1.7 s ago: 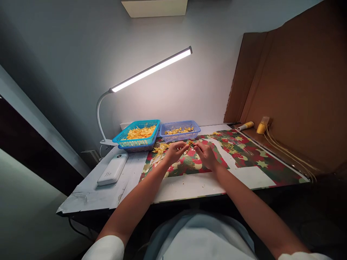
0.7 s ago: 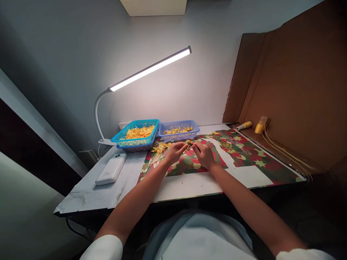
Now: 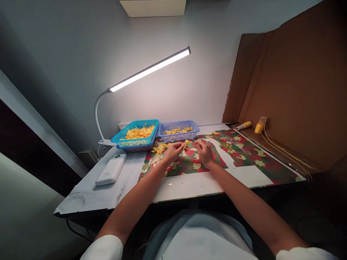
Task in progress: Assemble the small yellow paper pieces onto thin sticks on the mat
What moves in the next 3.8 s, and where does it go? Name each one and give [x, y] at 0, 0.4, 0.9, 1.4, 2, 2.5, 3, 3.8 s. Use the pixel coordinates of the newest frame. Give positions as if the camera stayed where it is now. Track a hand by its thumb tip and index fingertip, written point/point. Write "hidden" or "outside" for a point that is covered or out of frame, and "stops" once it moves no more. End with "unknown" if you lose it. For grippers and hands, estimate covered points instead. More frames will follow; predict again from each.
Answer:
left hand: [186, 144]/[187, 150] [186, 143]/[187, 152] [190, 146]/[189, 155] [187, 143]/[184, 151] [188, 147]/[185, 152] [187, 147]/[187, 149] [186, 144]/[184, 151] [214, 157]/[213, 146]

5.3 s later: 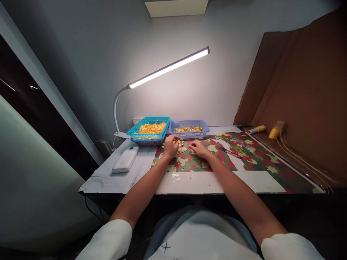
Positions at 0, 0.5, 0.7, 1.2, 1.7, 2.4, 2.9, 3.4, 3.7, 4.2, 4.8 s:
left hand: [177, 142]/[180, 141] [189, 146]/[189, 145] [188, 144]/[188, 145] [190, 148]/[188, 150] [190, 148]/[188, 150] [190, 147]/[188, 150] [184, 141]/[185, 143] [191, 148]/[189, 150] [189, 146]/[187, 148] [188, 147]/[186, 149] [186, 148]/[185, 150]

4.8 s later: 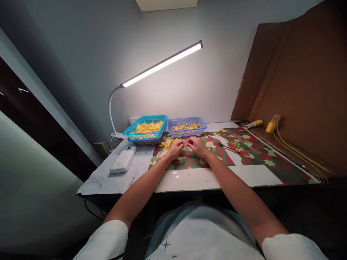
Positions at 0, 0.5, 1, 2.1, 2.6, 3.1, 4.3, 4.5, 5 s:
right hand: [187, 144]/[188, 145] [187, 143]/[188, 146] [186, 142]/[185, 144] [187, 143]/[187, 144] [188, 143]/[187, 143] [188, 143]/[186, 143] [191, 141]/[190, 140] stops

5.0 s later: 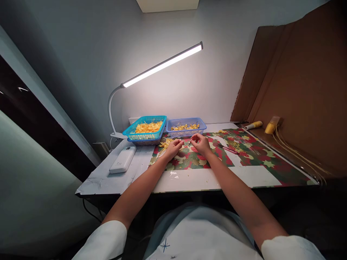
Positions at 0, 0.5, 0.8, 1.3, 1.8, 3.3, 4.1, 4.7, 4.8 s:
right hand: [193, 141]/[192, 140] [192, 142]/[191, 142] [186, 147]/[185, 144] [188, 146]/[186, 147] [192, 142]/[192, 144] [200, 137]/[200, 140] [187, 142]/[187, 144] stops

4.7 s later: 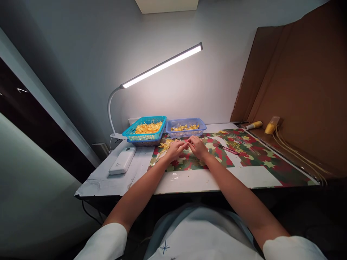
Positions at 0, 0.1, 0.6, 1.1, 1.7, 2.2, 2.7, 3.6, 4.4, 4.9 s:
right hand: [188, 142]/[187, 145] [188, 142]/[187, 145] [187, 143]/[187, 146] [187, 143]/[185, 141] [185, 145]/[187, 146] [187, 144]/[187, 146] [187, 143]/[186, 145] [186, 144]/[186, 146] [191, 146]/[192, 150] [185, 145]/[184, 150]

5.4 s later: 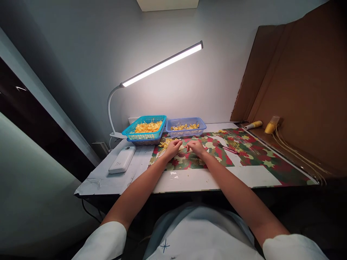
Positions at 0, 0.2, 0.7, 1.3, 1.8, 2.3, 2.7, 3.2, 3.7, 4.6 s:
left hand: [183, 141]/[179, 147] [182, 141]/[177, 147] [180, 142]/[175, 147] [187, 148]/[184, 148] [191, 150]/[188, 148] [187, 145]/[186, 151] [184, 144]/[181, 150] [184, 144]/[179, 149] stops

